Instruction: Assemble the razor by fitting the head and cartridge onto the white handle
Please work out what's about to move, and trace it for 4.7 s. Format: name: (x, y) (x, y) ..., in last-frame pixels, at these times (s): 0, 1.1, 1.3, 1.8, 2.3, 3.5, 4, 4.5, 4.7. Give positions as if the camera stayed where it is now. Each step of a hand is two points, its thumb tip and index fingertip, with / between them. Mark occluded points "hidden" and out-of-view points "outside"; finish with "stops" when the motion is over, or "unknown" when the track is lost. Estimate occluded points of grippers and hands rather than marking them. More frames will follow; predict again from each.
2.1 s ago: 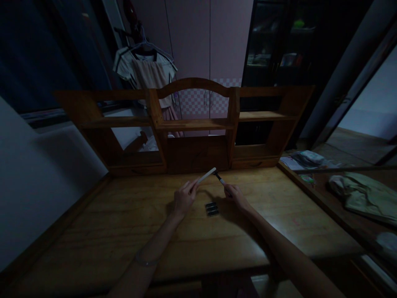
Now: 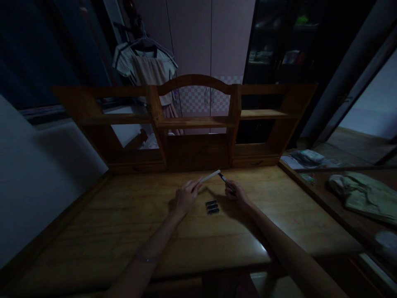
left hand: (199, 185)/(201, 177) (196, 182)/(198, 181) (199, 183)/(202, 183) (200, 184)/(201, 185) stops
right hand: (227, 180)/(231, 190) (225, 183)/(222, 182) (225, 182)/(223, 181) (226, 184)/(224, 183) (227, 184)/(225, 183) (232, 184)/(228, 184) (231, 185)/(228, 184) (227, 185)/(224, 183) (227, 185)/(224, 182)

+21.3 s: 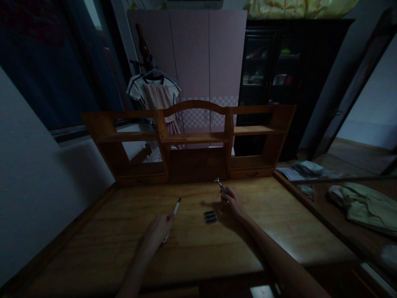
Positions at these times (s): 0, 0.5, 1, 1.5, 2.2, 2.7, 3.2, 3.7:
silver and black razor handle: (223, 189) (224, 189) (224, 187) (225, 187) (224, 187) (225, 188) (224, 188) (214, 197)
dark razor cartridge: (210, 217) (210, 217) (210, 217) (210, 217) (212, 216) (212, 215) (207, 194) (207, 194)
left hand: (174, 214)/(173, 223) (177, 213)/(174, 223) (187, 209)/(186, 213) (212, 222)/(212, 216) (213, 222)/(211, 215) (211, 217)/(211, 214) (207, 194)/(207, 196) (204, 194)/(205, 195)
right hand: (223, 195)/(222, 194) (224, 193)/(222, 193) (223, 192)/(222, 193) (224, 192)/(223, 193) (224, 192)/(223, 193) (224, 193)/(223, 193) (224, 194)/(224, 194) (215, 196)/(216, 202)

